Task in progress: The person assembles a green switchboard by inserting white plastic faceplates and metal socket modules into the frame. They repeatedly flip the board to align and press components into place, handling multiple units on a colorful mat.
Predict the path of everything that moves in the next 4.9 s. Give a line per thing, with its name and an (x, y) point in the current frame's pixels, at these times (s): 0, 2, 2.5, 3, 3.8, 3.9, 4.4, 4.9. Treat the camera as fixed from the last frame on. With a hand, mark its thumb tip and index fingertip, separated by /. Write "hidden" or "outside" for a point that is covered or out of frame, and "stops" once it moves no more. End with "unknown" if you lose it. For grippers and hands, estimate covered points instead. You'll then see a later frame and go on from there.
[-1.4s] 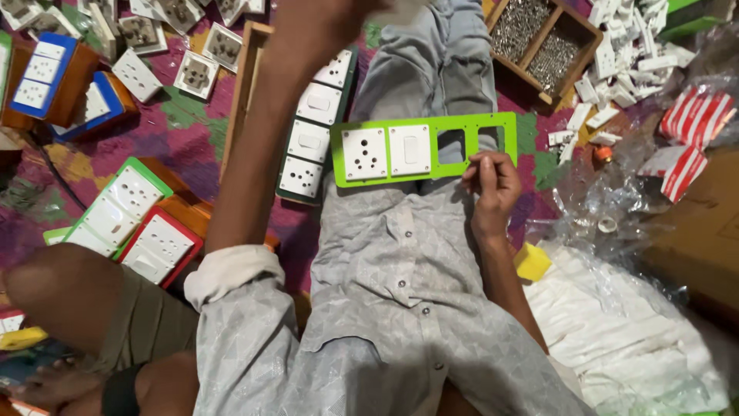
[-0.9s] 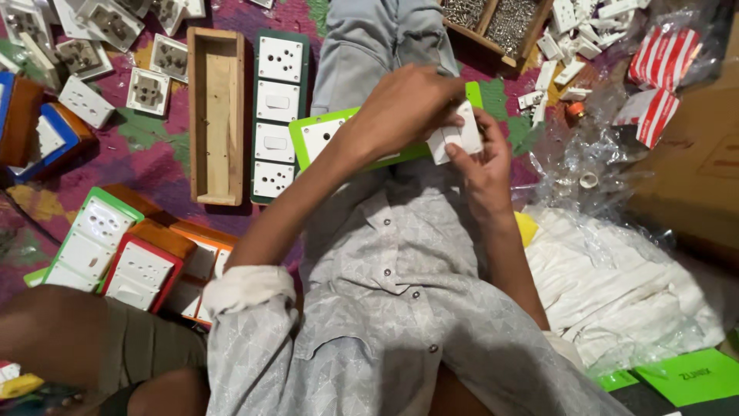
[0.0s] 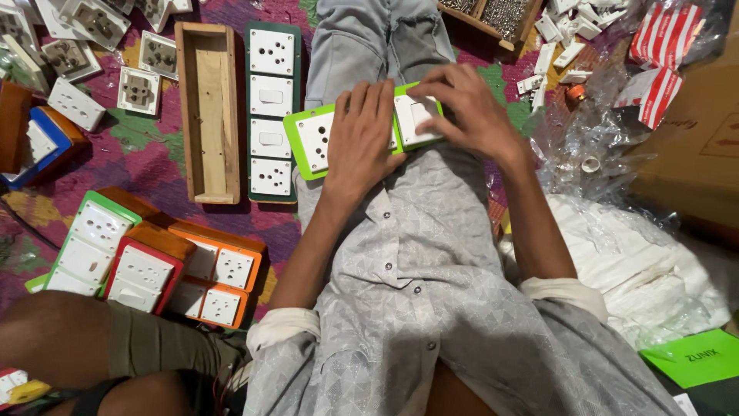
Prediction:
green switchboard frame: (381, 125) (386, 117) (384, 120) (384, 120) (377, 122) (380, 121) (385, 119) (333, 70)
white switch module: (418, 118) (417, 111) (417, 113) (413, 115) (411, 115) (412, 116) (414, 113) (334, 45)
left hand: (401, 158)/(389, 79) (414, 142)/(392, 91) (412, 144)/(392, 94) (408, 148)/(391, 94) (405, 156)/(387, 96) (402, 155)/(390, 99) (402, 149)/(392, 95) (292, 81)/(357, 50)
right hand: (416, 136)/(413, 92) (485, 3)/(494, 11) (473, 62)/(473, 48) (404, 115)/(409, 104) (453, 53)/(468, 51) (474, 63)/(485, 66) (504, 81)/(488, 70) (497, 7)/outside

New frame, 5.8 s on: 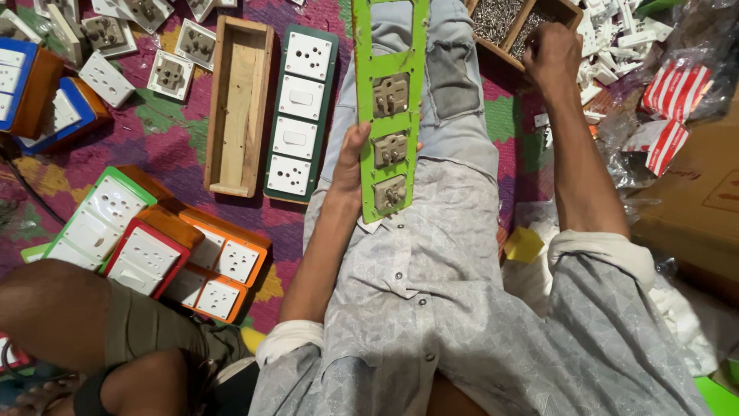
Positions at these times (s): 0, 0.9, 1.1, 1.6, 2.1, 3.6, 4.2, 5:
right hand: (531, 47)/(532, 38) (424, 121)/(427, 111) (415, 119)/(419, 108) (410, 119)/(414, 108) (406, 116)/(416, 111) (432, 108)/(418, 83) (435, 91)/(414, 87) (415, 127)/(424, 119)

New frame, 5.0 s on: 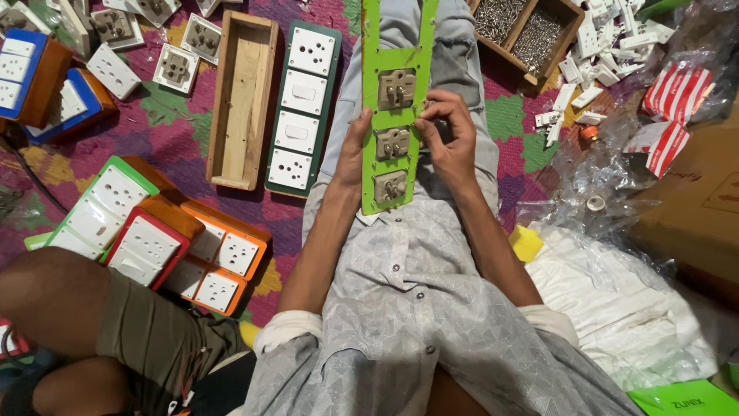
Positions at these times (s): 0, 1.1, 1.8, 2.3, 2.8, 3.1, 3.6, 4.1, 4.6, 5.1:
green switchboard frame: (395, 97) (403, 114) (398, 111) (398, 112) (395, 114) (391, 115) (390, 118) (387, 119) stops
white switch module: (396, 89) (423, 112) (421, 106) (421, 105) (419, 106) (417, 107) (416, 108) (411, 107) stops
left hand: (365, 110)/(402, 103) (411, 155)/(404, 96) (412, 140)/(426, 107) (413, 144)/(426, 105) (414, 144)/(426, 106) (409, 139)/(424, 108) (404, 140)/(422, 109) (397, 135)/(417, 106) stops

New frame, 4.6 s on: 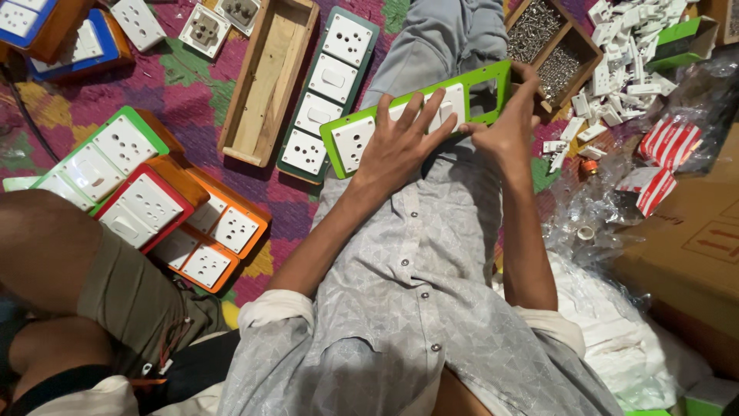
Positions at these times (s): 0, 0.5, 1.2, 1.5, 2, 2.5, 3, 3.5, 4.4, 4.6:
green switchboard frame: (417, 118) (418, 115) (417, 115) (414, 115) (414, 115) (421, 105) (430, 122) (436, 122) (435, 134) (439, 136)
white switch module: (445, 110) (446, 107) (445, 107) (441, 107) (441, 107) (449, 102) (453, 101) (444, 113) (447, 125) (450, 127)
left hand: (427, 137)/(452, 112) (430, 138)/(453, 113) (427, 139)/(450, 113) (426, 138)/(446, 112) (426, 138)/(447, 113) (419, 149)/(472, 117) (450, 136)/(489, 63) (396, 136)/(428, 101) (400, 135)/(437, 95) (405, 135)/(440, 95)
right hand: (460, 127)/(515, 67) (467, 127)/(478, 100) (467, 126)/(464, 104) (472, 131)/(464, 102) (463, 124)/(469, 100) (499, 97)/(489, 84) (589, 99)/(575, 98) (549, 77)/(550, 69) (530, 96)/(537, 87) (535, 91)/(542, 83)

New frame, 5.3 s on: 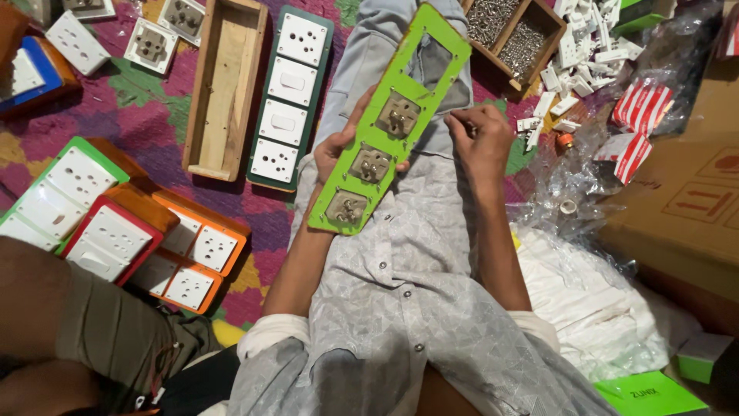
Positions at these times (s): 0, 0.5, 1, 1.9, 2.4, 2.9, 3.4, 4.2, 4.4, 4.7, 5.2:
green switchboard frame: (390, 122) (404, 131) (375, 124) (337, 58) (347, 79) (392, 94) (391, 95) (397, 70) (391, 67) (390, 68) (385, 82)
white switch module: (397, 116) (415, 124) (404, 120) (355, 92) (358, 115) (392, 125) (391, 125) (401, 104) (395, 96) (393, 93) (386, 99)
left hand: (347, 135)/(381, 81) (363, 129)/(393, 96) (342, 116)/(376, 90) (318, 112)/(382, 91) (317, 122)/(385, 115) (351, 122)/(412, 128) (353, 121)/(412, 125) (373, 105)/(411, 104) (369, 94)/(416, 103) (366, 86)/(413, 99) (358, 89)/(404, 89)
right hand: (448, 120)/(456, 113) (492, 47)/(493, 38) (466, 59)/(465, 52) (413, 121)/(405, 122) (538, 72)/(533, 80) (521, 56)/(516, 47) (529, 41)/(530, 28) (493, 56)/(494, 44) (467, 57)/(468, 44) (450, 71)/(452, 57) (404, 112)/(400, 96)

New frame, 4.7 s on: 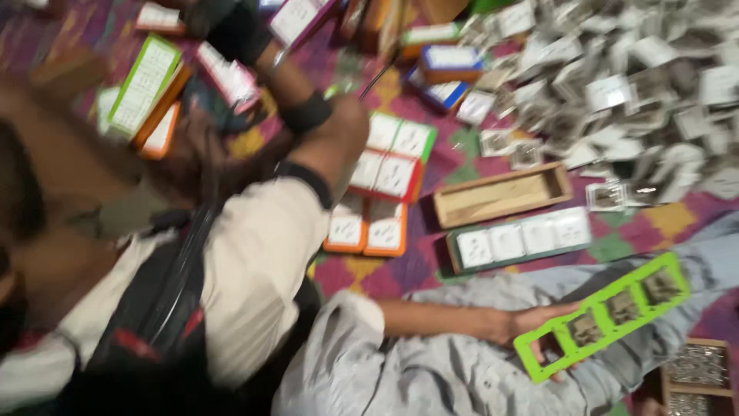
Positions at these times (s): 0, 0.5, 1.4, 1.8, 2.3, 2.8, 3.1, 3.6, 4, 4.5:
green switchboard frame: (603, 317) (593, 318) (591, 329) (596, 330) (601, 333) (593, 326) (589, 324) (594, 326) stops
white switch module: (584, 328) (580, 326) (573, 337) (573, 341) (579, 345) (573, 336) (576, 331) stops
left hand: (577, 305)/(589, 348) (575, 300)/(595, 337) (560, 310)/(584, 348) (556, 312)/(579, 352) (563, 313)/(590, 360) (561, 307)/(583, 346) (568, 301)/(590, 343) (572, 302)/(595, 346) (573, 306)/(592, 351) (565, 301)/(595, 348)
right hand: (625, 368)/(635, 363) (576, 346)/(584, 335) (572, 370)/(579, 372) (577, 374)/(589, 372) (567, 374)/(579, 378) (562, 368)/(578, 370) (566, 364)/(580, 365) (569, 368)/(585, 365) (572, 370)/(586, 371) (551, 380)/(581, 375)

